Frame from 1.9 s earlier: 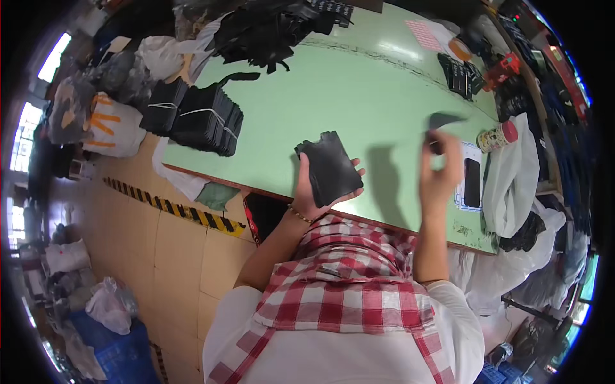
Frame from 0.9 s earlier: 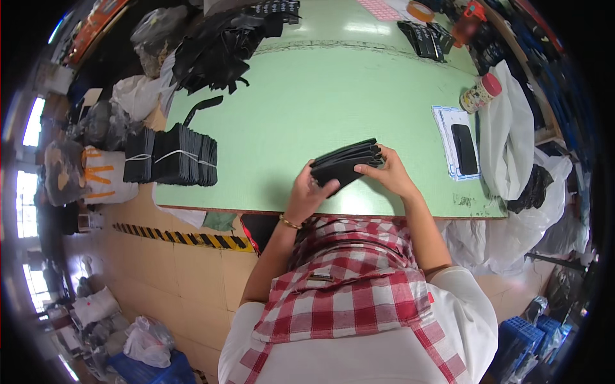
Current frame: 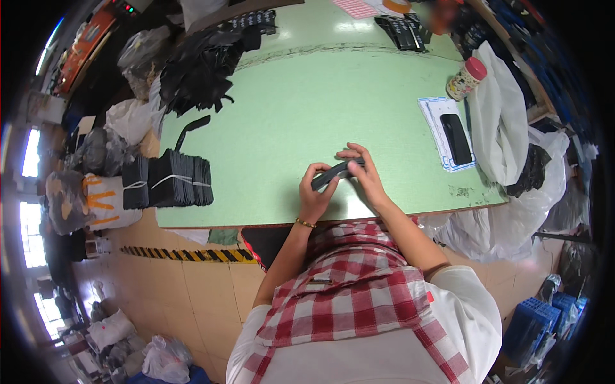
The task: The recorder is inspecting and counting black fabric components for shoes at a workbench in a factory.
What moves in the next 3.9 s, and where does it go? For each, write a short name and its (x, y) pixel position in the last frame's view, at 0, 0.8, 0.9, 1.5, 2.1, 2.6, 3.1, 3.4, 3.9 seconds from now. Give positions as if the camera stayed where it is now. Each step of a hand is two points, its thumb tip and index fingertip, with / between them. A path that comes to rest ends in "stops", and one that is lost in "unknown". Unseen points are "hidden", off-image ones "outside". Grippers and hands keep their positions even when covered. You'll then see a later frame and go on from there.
stack of black fabric pieces: (337, 173) (261, 142) (264, 148) (289, 154) (291, 151) (289, 158) (283, 165) stops
left hand: (335, 180)/(326, 170) (255, 158)/(231, 145) (253, 162)/(229, 154) (307, 175)/(264, 147) (301, 167)/(269, 140) (303, 173)/(270, 147) (305, 171)/(271, 148) (278, 170)/(252, 160) (259, 181)/(245, 171)
right hand: (352, 159)/(350, 145) (281, 117)/(277, 110) (280, 125)/(276, 118) (329, 149)/(326, 137) (312, 124)/(314, 124) (300, 144)/(306, 141) (304, 148)/(305, 144) (319, 125)/(320, 122) (312, 132)/(319, 142)

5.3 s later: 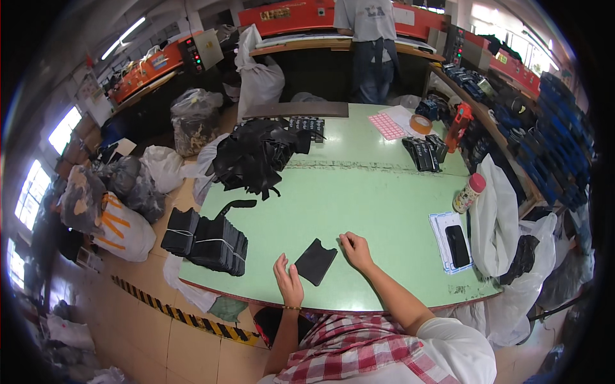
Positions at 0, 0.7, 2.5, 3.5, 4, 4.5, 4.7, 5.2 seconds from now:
left hand: (291, 266)/(282, 256) (290, 266)/(282, 256) (290, 266)/(282, 256) (279, 264)/(275, 254) (278, 264)/(273, 254) (279, 266)/(273, 256) (292, 267)/(285, 256) (293, 266)/(285, 256)
right hand: (340, 236)/(344, 244) (339, 237)/(344, 245) (338, 239)/(343, 246) (328, 239)/(334, 246) (327, 239)/(332, 247) (326, 241)/(333, 247) (338, 242)/(342, 248) (338, 240)/(344, 246)

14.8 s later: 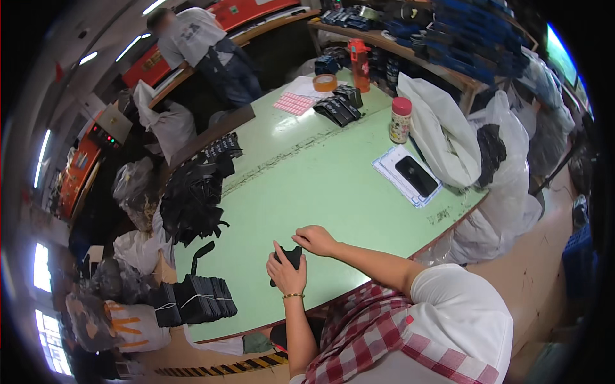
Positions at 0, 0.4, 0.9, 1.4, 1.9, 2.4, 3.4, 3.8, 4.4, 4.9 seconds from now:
left hand: (302, 258)/(273, 243) (300, 261)/(266, 245) (299, 260)/(269, 247) (304, 258)/(270, 247) (302, 257)/(270, 247) (307, 250)/(275, 239) (304, 255)/(275, 245) (304, 254)/(272, 243) (302, 243)/(271, 231) (373, 260)/(372, 251)
right hand: (293, 239)/(301, 241) (291, 240)/(300, 242) (294, 240)/(300, 241) (297, 239)/(307, 241) (296, 237)/(306, 238) (300, 227)/(312, 232) (302, 234)/(310, 236) (298, 235)/(307, 237) (294, 236)/(303, 238) (292, 235)/(303, 239)

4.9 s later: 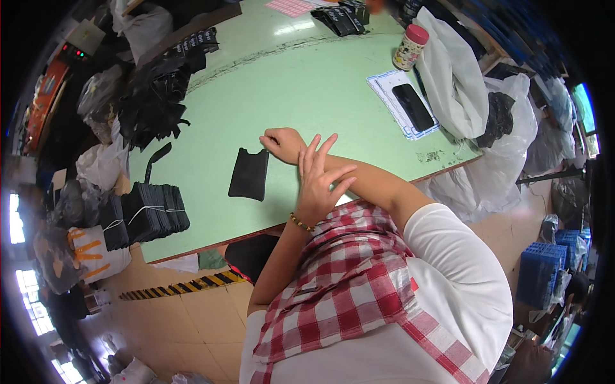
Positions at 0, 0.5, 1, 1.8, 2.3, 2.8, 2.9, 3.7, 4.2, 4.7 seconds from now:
loose pile of black fabric pieces: hidden hidden hidden hidden hidden (239, 125) (239, 125) (243, 125) (288, 117) (307, 121)
single black fabric piece: hidden hidden hidden hidden hidden (266, 109) (266, 109) (270, 106) (316, 103) (335, 104)
left hand: (352, 181)/(353, 170) (381, 210)/(380, 203) (384, 212)/(384, 207) (370, 209)/(372, 200) (385, 213)/(385, 207) (352, 180)/(348, 179) (352, 184)/(344, 181) (275, 180)/(248, 173) (272, 181)/(247, 174) (261, 175)/(226, 165)
right hand: (261, 139)/(273, 145) (260, 140)/(270, 146) (261, 140)/(270, 146) (260, 141)/(269, 146) (259, 141)/(267, 145) (257, 140)/(268, 144) (259, 140)/(269, 144) (234, 153)/(217, 132) (272, 143)/(262, 121) (339, 107)/(339, 91)

